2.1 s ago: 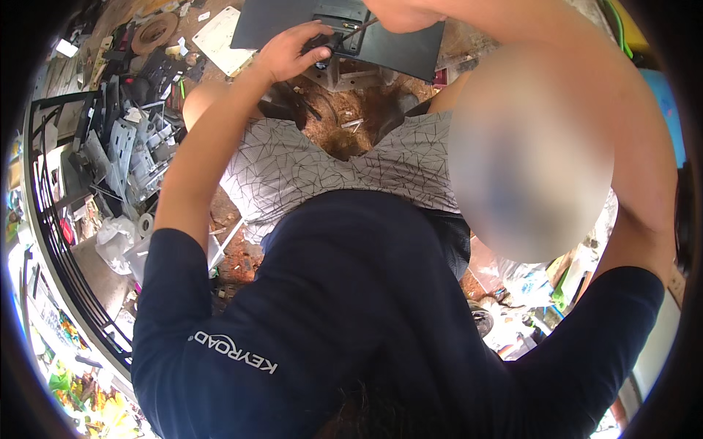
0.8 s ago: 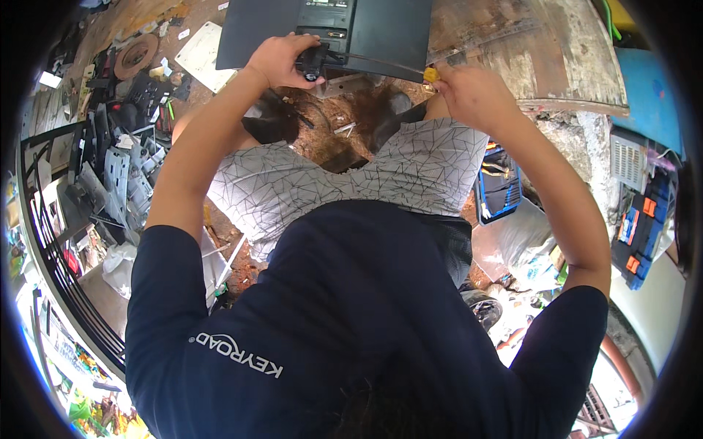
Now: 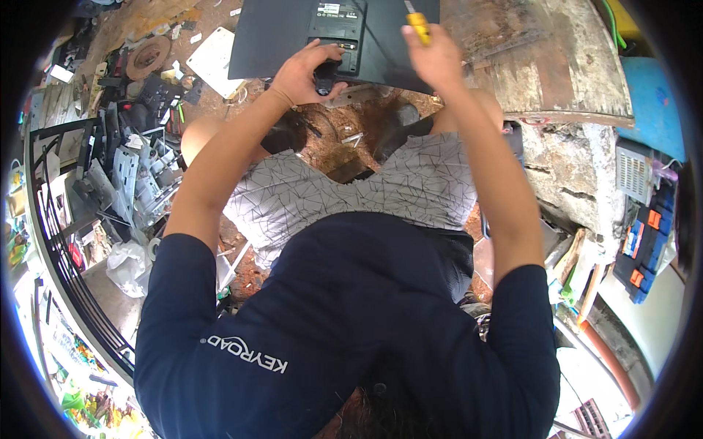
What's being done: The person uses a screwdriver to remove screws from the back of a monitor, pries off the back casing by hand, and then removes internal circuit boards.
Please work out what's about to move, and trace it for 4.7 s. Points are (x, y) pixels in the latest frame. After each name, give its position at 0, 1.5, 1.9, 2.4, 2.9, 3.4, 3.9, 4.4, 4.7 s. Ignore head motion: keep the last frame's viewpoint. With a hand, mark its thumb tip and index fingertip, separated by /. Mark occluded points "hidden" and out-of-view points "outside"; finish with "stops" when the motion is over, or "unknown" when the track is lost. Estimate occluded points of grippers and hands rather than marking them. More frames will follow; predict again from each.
black computer monitor: (335, 31) (344, 22) (348, 26) (350, 26) (351, 23) (347, 28) (337, 35) (327, 27) (328, 26)
long yellow-handled screwdriver: (414, 18) (495, 35) (457, 36) (445, 38) (449, 46) (454, 42) (454, 51) (475, 59) (489, 55)
left hand: (339, 84)/(340, 56) outside (371, 7)/outside (370, 5)/outside outside (353, 67)/(358, 42) (321, 99)/(345, 70) (297, 101)/(296, 49) (481, 307)/(503, 294)
right hand: (403, 28)/(421, 36) (491, 73)/(486, 63) (462, 86)/(459, 75) (453, 87)/(450, 87) (453, 90)/(449, 79) (457, 89)/(455, 79) (453, 89)/(451, 78) (469, 87)/(468, 84) (476, 76)/(475, 69)

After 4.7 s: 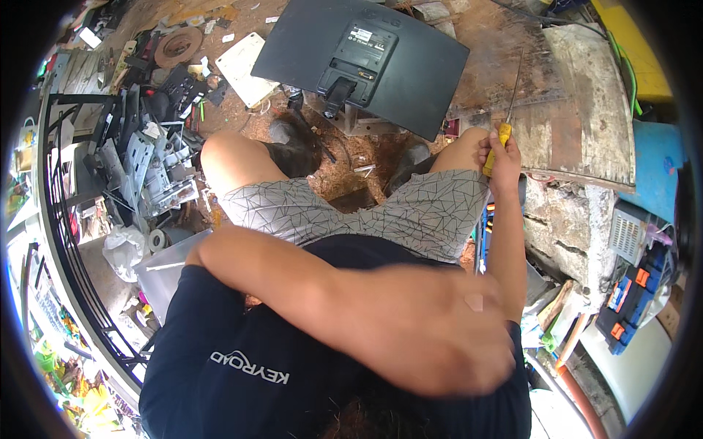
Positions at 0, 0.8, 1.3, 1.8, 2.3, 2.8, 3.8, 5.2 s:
black computer monitor: (360, 61) (360, 61) (366, 54) (368, 65) (358, 61) (369, 64) stops
long yellow-handled screwdriver: (509, 119) (522, 255) (509, 236) (494, 216) stops
orange-handled screwdriver: hidden (498, 205) (498, 205) (506, 206) (514, 207) (466, 92) (389, 56) (372, 61)
left hand: (458, 353)/(477, 345) (291, 104)/(276, 81) (299, 112)/(281, 95) (321, 120)/(301, 103) (273, 72)/(244, 61) (268, 58)/(265, 59) (284, 48)/(271, 48) (282, 55)/(274, 50)
right hand: (493, 132)/(493, 124) (492, 244)/(498, 249) (485, 217)/(495, 221) (486, 206)/(488, 201) (513, 206)/(516, 208) (496, 103)/(486, 85) (395, 55)/(390, 46) (384, 56)/(386, 55)

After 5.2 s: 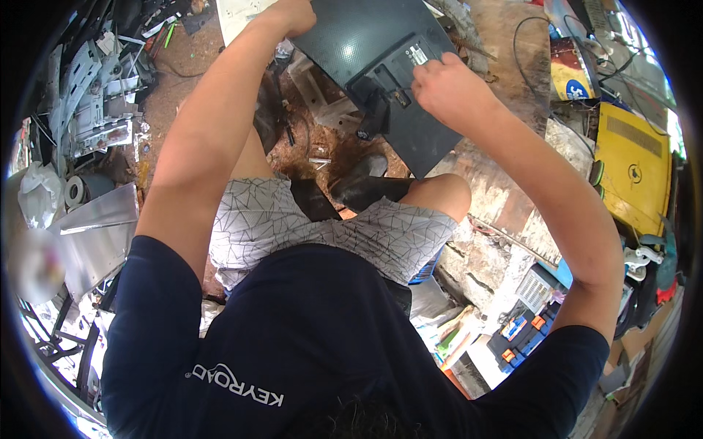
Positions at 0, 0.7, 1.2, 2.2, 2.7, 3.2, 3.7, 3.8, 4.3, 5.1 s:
black computer monitor: (390, 68) (382, 48) (380, 60) (396, 67) (398, 67) stops
orange-handled screwdriver: (415, 87) (432, 92) (439, 91) (465, 124) (428, 132) (445, 127) (490, 188) (492, 211) (428, 259) (395, 252)
left hand: (310, 15)/(299, 3) (411, 95)/(420, 88) (406, 92)/(411, 84) (388, 82)/(396, 78) (387, 78)/(385, 65) (384, 72)/(376, 61) (386, 80)/(375, 67) (381, 76)/(372, 64) (345, 22)/(309, 37) (355, 96)/(337, 92)
right hand: (436, 96)/(436, 94) (430, 94)/(435, 76) (438, 92)/(440, 82) (473, 133)/(475, 121) (426, 140)/(430, 131) (444, 138)/(439, 129) (481, 198)/(479, 187) (483, 220)/(482, 210) (423, 259)/(419, 258) (394, 254)/(393, 257)

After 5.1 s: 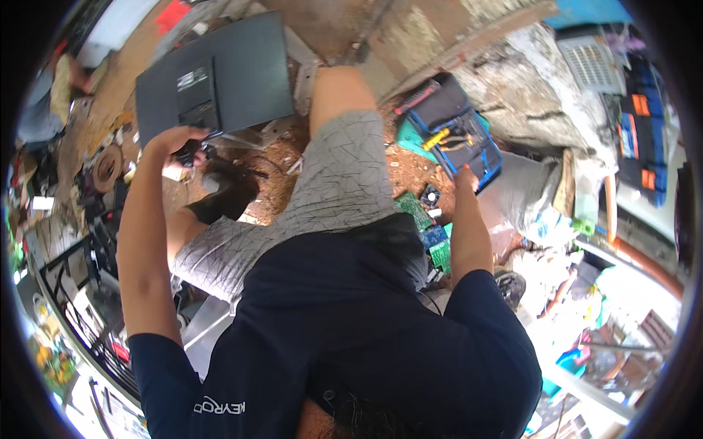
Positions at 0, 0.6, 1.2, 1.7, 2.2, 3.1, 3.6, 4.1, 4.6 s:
black computer monitor: (214, 86) (198, 52) (119, 17) hidden (80, 65) (137, 81) (144, 83) (134, 53) (139, 81)
left hand: (212, 130)/(205, 141) (166, 118)/(171, 126) (113, 67)/(148, 65) (103, 95)/(137, 86) (131, 95)/(162, 79) (193, 107)/(196, 106) (188, 109)/(195, 113) (84, 101)/(119, 88) (111, 133)/(153, 106)
right hand: (457, 174)/(461, 176) (363, 71)/(380, 39) unknown

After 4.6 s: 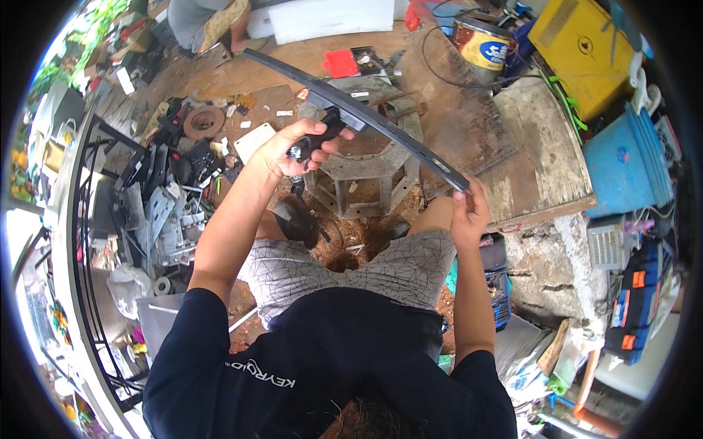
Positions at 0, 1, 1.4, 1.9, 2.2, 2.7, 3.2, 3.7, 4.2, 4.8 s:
black computer monitor: (354, 112) (356, 133) (354, 135) (358, 127) (358, 129) (415, 102) (386, 93) (373, 88) (369, 98) (373, 121)
left hand: (321, 124)/(349, 136) (318, 125)/(341, 137) (318, 124)/(343, 139) (320, 102)/(341, 120) (331, 120)/(332, 106) (306, 25)/(318, 50) (285, 76)/(311, 93) (403, 111)/(393, 58) (385, 94)/(377, 60) (350, 37)/(347, 24)
right hand: (454, 190)/(463, 174) (411, 180)/(441, 165) (432, 177)/(459, 160) (423, 166)/(430, 147) (422, 167)/(428, 152) (481, 70)/(467, 48) (374, 21)/(371, 32) (342, 12)/(349, 26) (354, 12)/(358, 32) (478, 275)/(481, 276)

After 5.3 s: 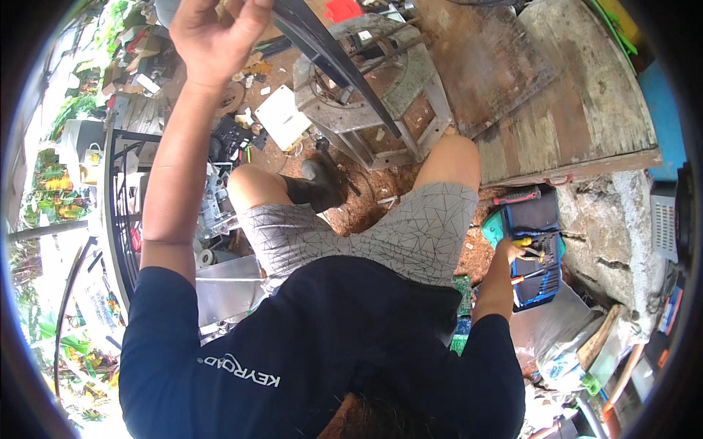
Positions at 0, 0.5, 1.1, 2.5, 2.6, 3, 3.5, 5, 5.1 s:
black computer monitor: (324, 53) (308, 51) (311, 42) (315, 44) (310, 47) (316, 47) (333, 50) (312, 40) (319, 37)
long yellow-handled screwdriver: (527, 241) (581, 303) (443, 150) (478, 78) (484, 86) (501, 144) (531, 153) (150, 116) (484, 39)
left hand: (257, 1)/outside outside outside outside outside outside outside outside outside
right hand: (512, 237)/(521, 248) (559, 305)/(575, 290) (482, 240)/(502, 202) (593, 200)/(592, 156) (582, 196)/(586, 151) (552, 201)/(556, 161) (549, 200)/(554, 160) (562, 162)/(559, 73) (597, 136)/(595, 90)

